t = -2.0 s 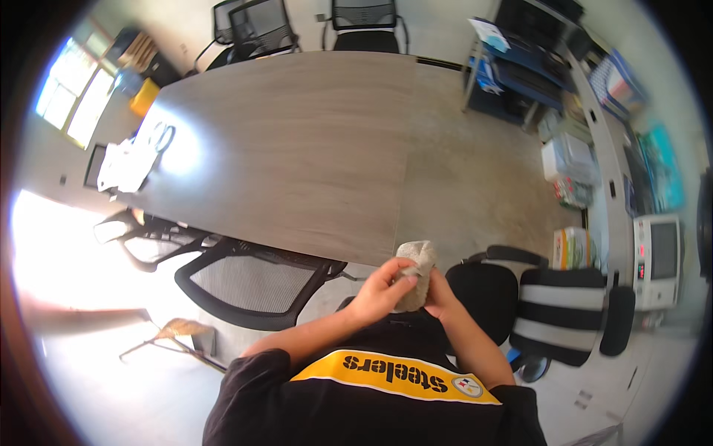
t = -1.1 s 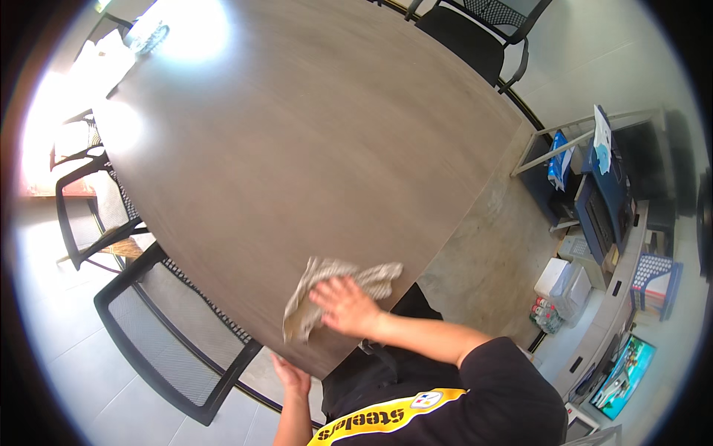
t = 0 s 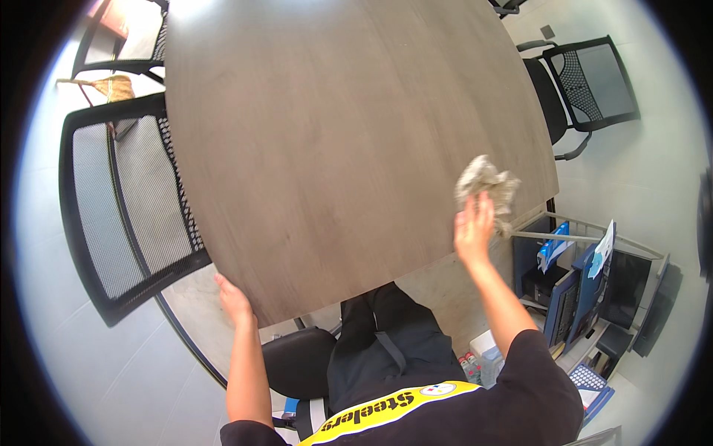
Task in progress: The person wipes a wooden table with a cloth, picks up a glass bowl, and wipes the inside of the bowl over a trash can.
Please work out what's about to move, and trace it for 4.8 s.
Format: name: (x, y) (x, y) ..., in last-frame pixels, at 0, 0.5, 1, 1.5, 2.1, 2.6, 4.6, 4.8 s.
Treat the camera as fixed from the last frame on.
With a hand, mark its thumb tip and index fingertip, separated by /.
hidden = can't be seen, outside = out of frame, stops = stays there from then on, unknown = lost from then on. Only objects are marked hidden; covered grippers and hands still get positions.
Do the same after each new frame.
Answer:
grey-beige cloth: (487, 190) (337, 232) (277, 152) (519, 120) (374, 102) (265, 154) (513, 77) (505, 74)
left hand: (215, 276)/(229, 275) (213, 268)/(230, 265) (205, 282)/(213, 280) (199, 292)/(204, 292) (212, 281)/(229, 290) (264, 191)/(251, 169) (308, 178)/(283, 148) (309, 177)/(282, 147)
right hand: (460, 215)/(470, 196) (309, 267)/(305, 237) (264, 171)/(255, 143) (524, 110)/(532, 104) (345, 106)/(348, 82) (269, 180)/(257, 157) (500, 60)/(512, 58) (502, 60)/(515, 59)

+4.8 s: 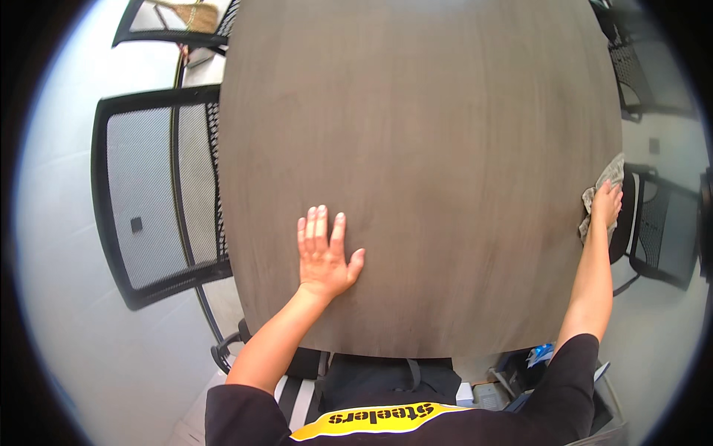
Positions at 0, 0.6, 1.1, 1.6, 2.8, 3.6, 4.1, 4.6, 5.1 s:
grey-beige cloth: (603, 194) (320, 106) (274, 295) (463, 280) (375, 119) (579, 109) (589, 227) (412, 258) (527, 314)
left hand: (358, 250)/(341, 215) (337, 275)/(330, 260) (302, 316)/(302, 310) (358, 312)/(363, 305) (350, 251)/(344, 222) (340, 254)/(336, 223) (340, 251)/(337, 220) (334, 235)/(335, 211) (339, 233)/(335, 210)
right hand: (607, 179)/(620, 182) (288, 116)/(285, 88) (281, 330)/(264, 319) (460, 297)/(471, 279) (332, 138)/(332, 106) (573, 100)/(588, 95) (590, 226)/(605, 221) (373, 274)/(389, 247) (517, 320)/(538, 306)

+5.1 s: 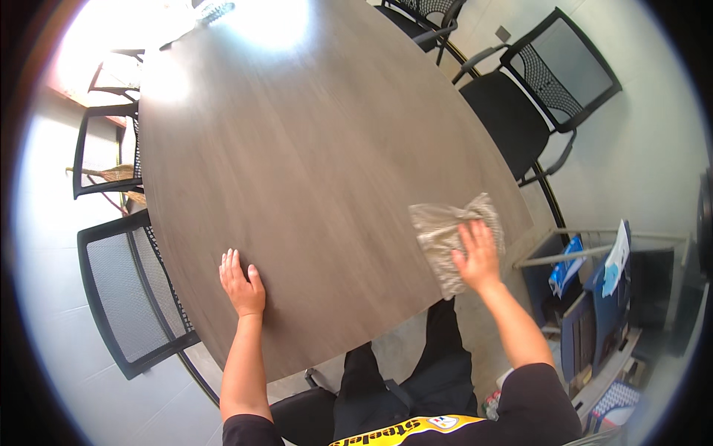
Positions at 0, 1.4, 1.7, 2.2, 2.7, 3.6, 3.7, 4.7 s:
grey-beige cloth: (457, 240) (473, 223) (471, 204) (469, 221) (475, 212) (454, 194) (429, 166) (329, 23)
black mesh-back armchair: (533, 103) (523, 104) (532, 88) (502, 82) (502, 82) hidden hidden hidden
black mesh-back armchair: (421, 20) (421, 20) (421, 20) (421, 20) (409, 0) (428, 9) stops
left hand: (249, 269)/(236, 253) (484, 211)/(457, 206) (485, 188)/(458, 182) (476, 198)/(450, 205) (474, 196)/(453, 218) (453, 167)/(431, 185) (428, 138)/(404, 155) (352, 4)/(332, 3)
right hand: (453, 252)/(460, 225) (557, 178)/(557, 169) (560, 167)/(555, 157) (417, 55)/(403, 38) (434, 58)/(435, 53) (422, 34)/(418, 34) (398, 26)/(396, 28) outside

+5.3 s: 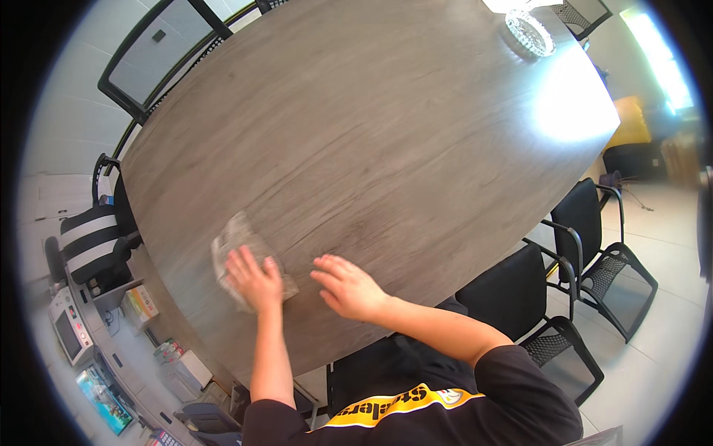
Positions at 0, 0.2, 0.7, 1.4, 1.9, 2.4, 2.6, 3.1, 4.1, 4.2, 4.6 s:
grey-beige cloth: (250, 263) (233, 283) (442, 144) (274, 154) (356, 81) (289, 52) (411, 23) (299, 23) (344, 73) (365, 70) (467, 107)
left hand: (267, 260)/(241, 247) (247, 269)/(223, 266) (492, 159)/(481, 133) (301, 138)/(271, 136) (395, 79)/(373, 62) (320, 25)/(291, 26) (447, 27)/(436, 10) (317, 9)/(286, 9) (374, 64)/(344, 56) (405, 68)/(378, 55) (467, 152)/(457, 128)
right hand: (325, 294)/(316, 273) (342, 307)/(330, 287) (517, 140)/(516, 121) (518, 104)/(524, 89) (427, 77)/(424, 59) (425, 80)/(422, 62) (431, 81)/(427, 63) (429, 82)/(425, 63) (442, 71)/(437, 61) (445, 71)/(440, 61) (445, 121)/(441, 105)

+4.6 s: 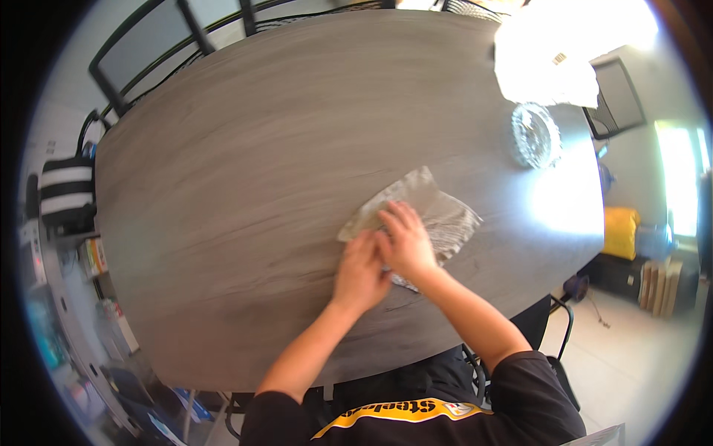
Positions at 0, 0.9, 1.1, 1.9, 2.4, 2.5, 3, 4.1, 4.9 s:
grey-beige cloth: (414, 223) (519, 231) (520, 224) (436, 54) (429, 39) (428, 35) (452, 46) (505, 268) (510, 264)
glass bowl (ashtray): (535, 136) (537, 137) (532, 142) (379, 179) (379, 182) (380, 181) (381, 180) (346, 180) (350, 192)
left hand: (393, 272)/(391, 245) (518, 149)/(514, 148) (509, 160)/(500, 154) (369, 240)/(352, 222) (370, 248)/(354, 231) (372, 247)/(355, 231) (367, 244)/(351, 227) (339, 219)/(327, 209) (327, 231)/(326, 234)
right hand: (382, 233)/(386, 212) (505, 243)/(509, 219) (502, 238)/(499, 213) (410, 40)/(414, 25) (402, 16)/(411, 6) (397, 17)/(402, 5) (433, 33)/(440, 20) (497, 287)/(500, 263) (503, 280)/(505, 256)

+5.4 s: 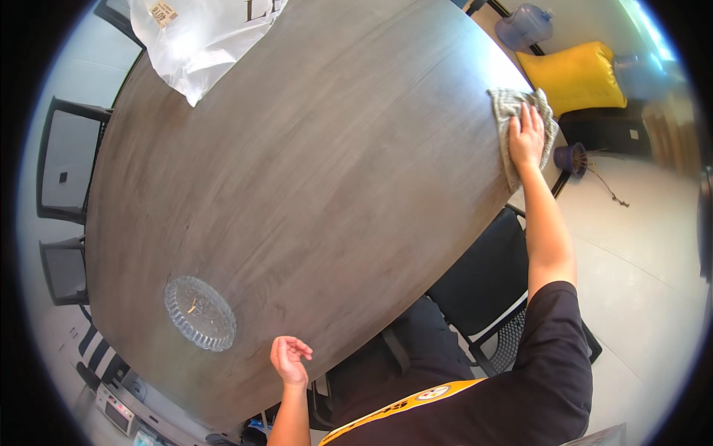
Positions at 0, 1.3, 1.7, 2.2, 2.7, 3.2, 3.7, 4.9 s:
grey-beige cloth: (524, 134) (267, 194) (424, 37) (411, 10) (205, 152) (268, 7) outside outside
white plastic bag: (200, 39) (200, 39) (200, 39) (142, 47) (104, 236) (110, 234) stops
left hand: (276, 340)/(292, 342) (273, 305)/(287, 301) (252, 58)/(229, 19) (91, 95)/(80, 103) (99, 332)/(97, 341) (236, 148)/(230, 128) (310, 80)/(287, 61) (311, 79)/(289, 60)
right hand: (511, 118)/(522, 103) (260, 224)/(237, 203) (408, 36)/(407, 15) (381, 1)/outside (200, 208)/(181, 200) (257, 15)/(249, 1) outside outside

